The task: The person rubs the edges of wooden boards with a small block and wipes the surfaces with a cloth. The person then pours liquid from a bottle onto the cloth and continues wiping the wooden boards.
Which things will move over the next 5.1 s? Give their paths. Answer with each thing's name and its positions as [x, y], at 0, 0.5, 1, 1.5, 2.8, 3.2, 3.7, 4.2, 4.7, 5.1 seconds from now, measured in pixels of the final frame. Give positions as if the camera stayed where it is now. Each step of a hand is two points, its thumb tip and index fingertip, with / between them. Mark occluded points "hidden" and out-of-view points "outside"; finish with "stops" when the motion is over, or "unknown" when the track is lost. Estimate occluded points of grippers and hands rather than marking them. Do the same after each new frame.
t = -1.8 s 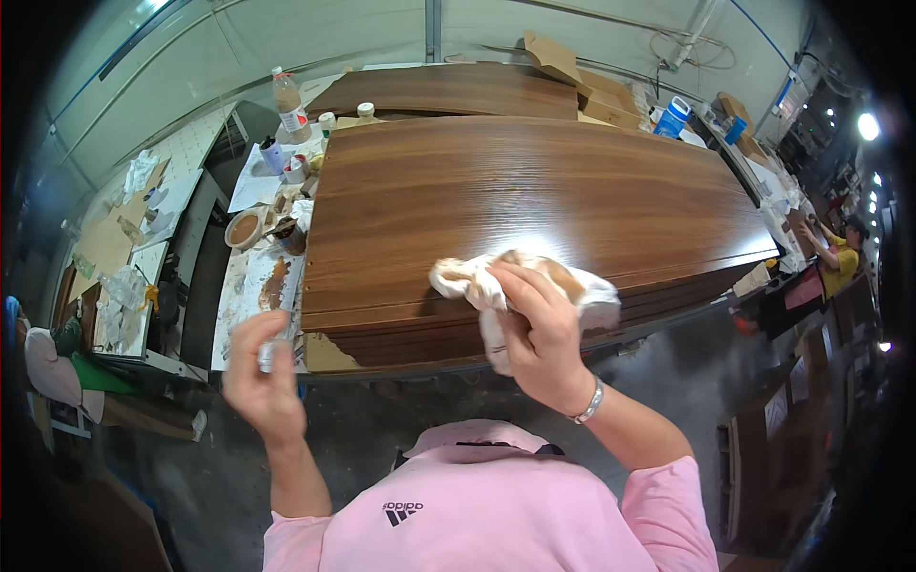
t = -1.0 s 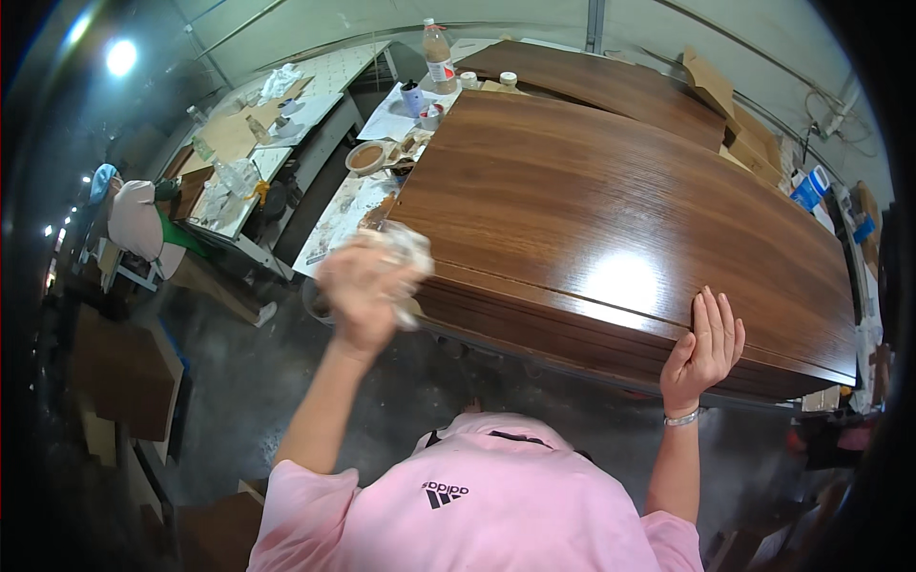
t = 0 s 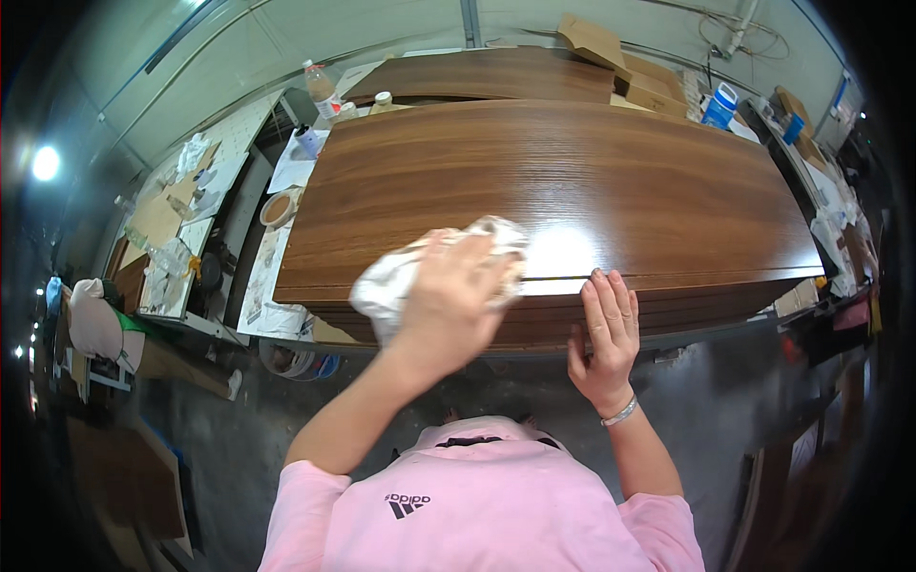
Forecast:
stained white cloth: [422, 275] [410, 295] [484, 255] [572, 264] [656, 358] [611, 363] [615, 389] [618, 370] [550, 463] [633, 450]
long brown wooden board: [544, 193] [544, 193] [544, 193] [544, 193] [557, 194] [568, 206] [550, 226] [528, 235] [518, 236] [567, 257]
left hand: [502, 301]/[509, 257] [439, 311]/[442, 268] [428, 256]/[421, 221] [422, 265]/[416, 226] [414, 260]/[424, 224] [381, 136]/[369, 124] [342, 175]/[333, 160] [272, 247]/[265, 251] [279, 266]/[267, 270] [307, 330]/[288, 323]
right hand: [587, 327]/[587, 283] [558, 350]/[581, 303] [466, 307]/[459, 272] [587, 306]/[583, 268] [683, 311]/[679, 324] [643, 295]/[634, 305] [645, 335]/[635, 345] [633, 315]/[628, 322] [563, 404]/[563, 397] [651, 386]/[638, 398]

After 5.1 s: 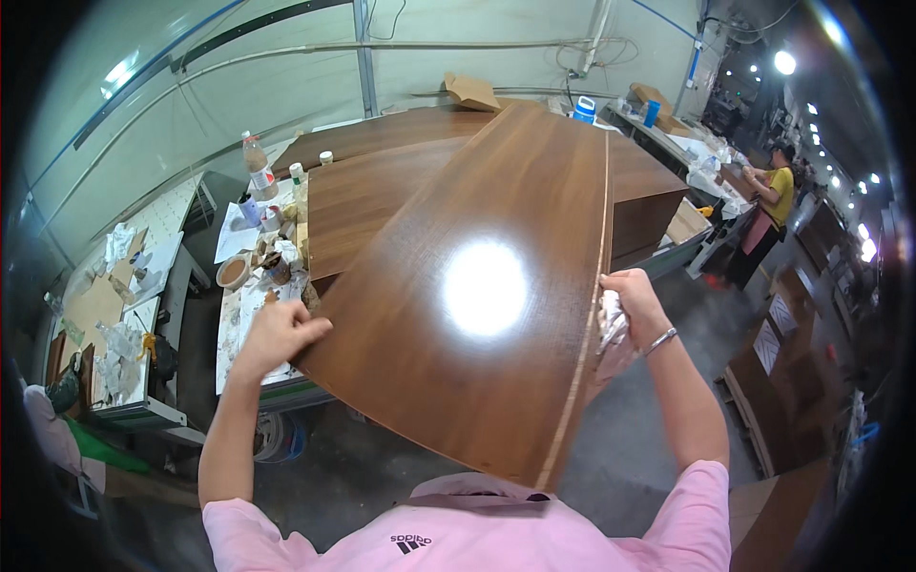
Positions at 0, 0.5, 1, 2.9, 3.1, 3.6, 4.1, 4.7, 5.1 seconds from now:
stained white cloth: [613, 329] [683, 273] [688, 248] hidden hidden hidden hidden [590, 185] [586, 185]
long brown wooden board: [494, 257] [578, 255] [566, 237] [508, 172] [514, 168] [516, 170] [515, 170] [500, 178] [495, 187]
small grey sanding block: hidden [271, 342] [271, 342] [271, 342] [271, 338] [267, 335] [262, 334] [246, 281] [340, 140]
left hand: [327, 325]/[301, 332] [572, 479]/[581, 462] [644, 450]/[638, 458] [262, 315]/[257, 312] [277, 353]/[269, 349] [274, 350]/[269, 345] [269, 347]/[265, 345] [242, 293]/[244, 291] [341, 150]/[342, 140]
right hand: [599, 279]/[595, 291] [660, 247]/[660, 249] [670, 235]/[669, 233] [568, 178]/[561, 173] [570, 178]/[564, 172] [564, 175]/[560, 171] [561, 175]/[557, 171] [540, 177]/[538, 172] [536, 179]/[533, 176]

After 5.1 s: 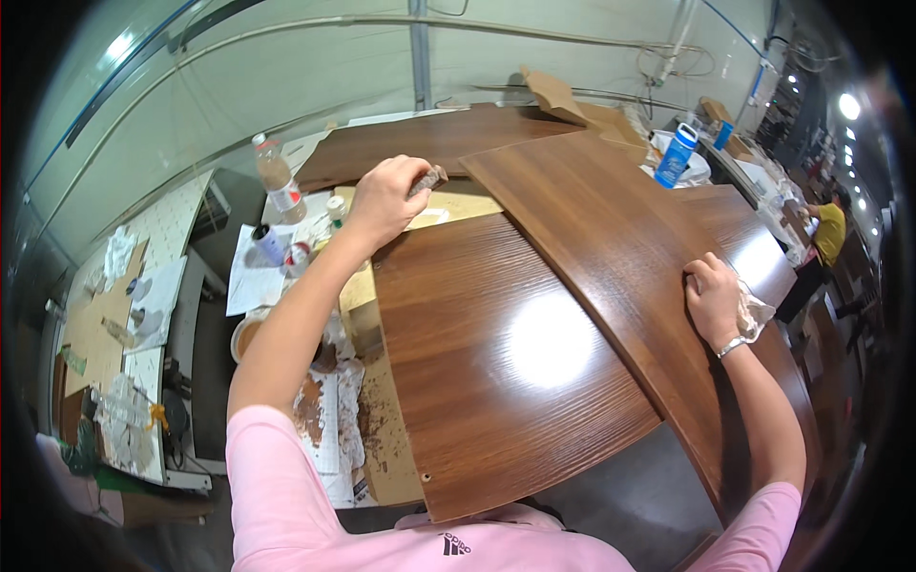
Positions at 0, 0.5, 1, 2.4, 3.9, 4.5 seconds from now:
stained white cloth: [753, 310] [752, 313] [751, 315] [747, 312] [789, 497] [807, 457]
long brown wooden board: [644, 279] [639, 273] [640, 277] [668, 315] [665, 330] [610, 320]
small grey sanding block: [426, 180] [457, 163] [474, 171] [612, 335] [694, 475] [659, 555]
left hand: [422, 189]/[423, 173] [443, 172]/[453, 161] [478, 175]/[465, 178] [617, 340]/[590, 344] [694, 469]/[693, 462] [658, 556]/[659, 537]
right hand: [694, 279]/[691, 273] [693, 283]/[690, 277] [694, 286]/[692, 280] [687, 282]/[684, 281] [801, 463]/[798, 471] [811, 421]/[808, 432]

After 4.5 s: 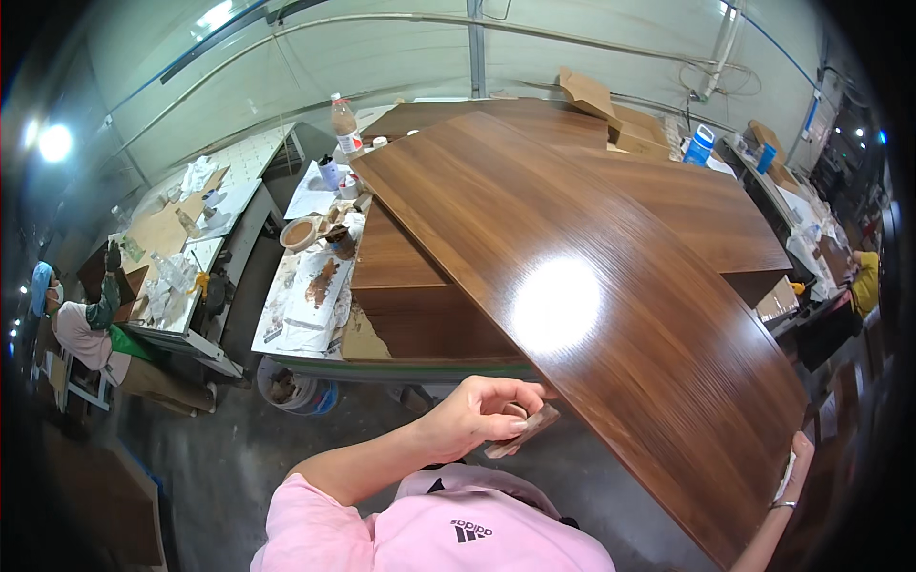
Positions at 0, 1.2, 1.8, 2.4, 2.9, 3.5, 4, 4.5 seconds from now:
stained white cloth: [786, 476] hidden hidden hidden [792, 452] [786, 445] [782, 440] [779, 441]
long brown wooden board: [587, 272] [509, 243] [496, 230] [497, 232] [509, 234] [524, 247] [534, 257] [544, 261]
small grey sanding block: [527, 428] [326, 237] [306, 207] [326, 236] [316, 225] [350, 256] [346, 242] [387, 283]
left hand: [523, 425]/[538, 415] [333, 242]/[326, 224] [309, 210]/[303, 199] [327, 235]/[323, 220] [324, 229]/[319, 213] [353, 264]/[353, 247] [353, 249]/[349, 239] [398, 292]/[388, 285]
right hand: [797, 431]/[791, 444] [785, 394]/[775, 397] [790, 403]/[785, 409] [794, 408]/[791, 420] [800, 402]/[795, 417] [792, 395]/[785, 411] [789, 391]/[780, 404] [786, 394]/[776, 396]

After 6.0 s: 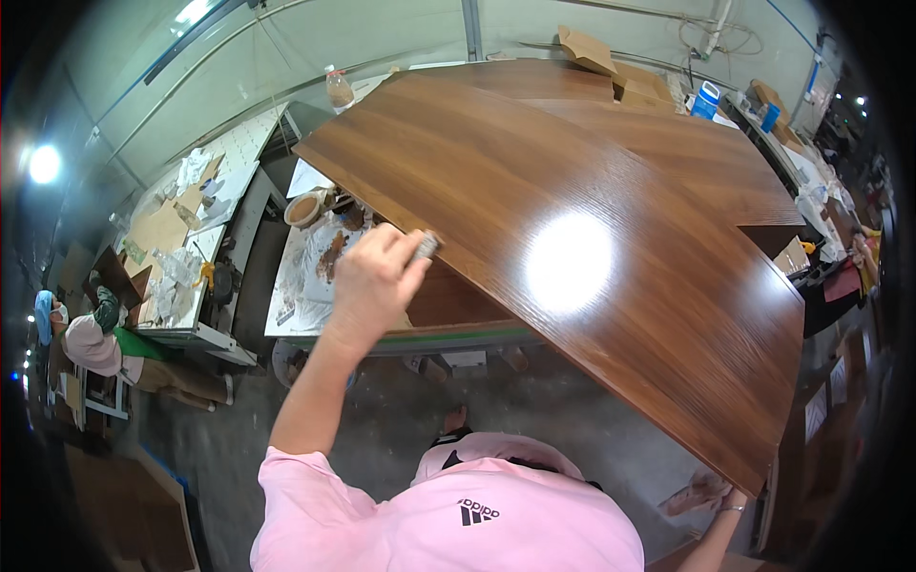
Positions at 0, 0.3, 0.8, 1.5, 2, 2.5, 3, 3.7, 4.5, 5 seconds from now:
stained white cloth: [697, 493] [658, 541] [612, 492] [387, 228] [487, 284] [697, 443] [536, 307] [595, 331] [589, 362] [501, 351]
long brown wooden board: [572, 229] [598, 259] [598, 259] [598, 259] [598, 259] [598, 259] [598, 259] [589, 263] [582, 257] [582, 258]
small grey sanding block: [425, 247] [407, 222] [325, 245] hidden hidden hidden hidden hidden hidden hidden
left hand: [425, 263]/[422, 238] [383, 217]/[390, 197] [320, 251]/[323, 237] [437, 145]/[439, 123] [429, 146]/[433, 128] [458, 191]/[481, 165] [494, 248]/[533, 229] [602, 410]/[629, 401] [616, 422]/[641, 411] [490, 280]/[491, 273]
right hand: [756, 451]/[748, 447] [686, 506]/[678, 510] [614, 487]/[609, 489] [395, 247]/[412, 209] [505, 331]/[518, 291] [718, 447]/[738, 427] [771, 452]/[777, 446] [771, 451]/[771, 438] stops

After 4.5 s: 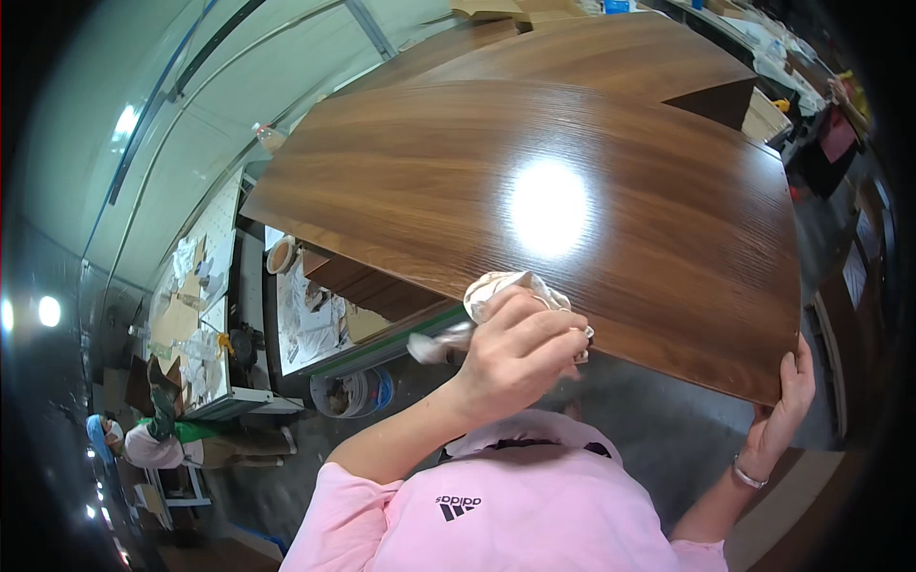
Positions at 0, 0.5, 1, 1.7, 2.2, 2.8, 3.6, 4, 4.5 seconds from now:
stained white cloth: [508, 303] [435, 317] [426, 281] [375, 303] [389, 338] [396, 369] [342, 350] [346, 351] [365, 370]
long brown wooden board: [544, 200] [545, 201] [545, 202] [544, 198] [532, 163] stops
left hand: [569, 358]/[582, 340] [402, 258]/[399, 252] [491, 290]/[492, 282] [355, 250]/[360, 248] [333, 287]/[347, 279] [351, 345]/[362, 339] [337, 341]/[343, 331] [339, 348]/[349, 340] [359, 371]/[367, 363]
right hand: [791, 350]/[790, 326] [792, 353]/[793, 331] [788, 354]/[788, 331] [791, 360]/[792, 333] [730, 452]/[751, 403] [435, 360]/[433, 362] [326, 307]/[329, 307] [344, 194]/[356, 179] [393, 145]/[413, 137]

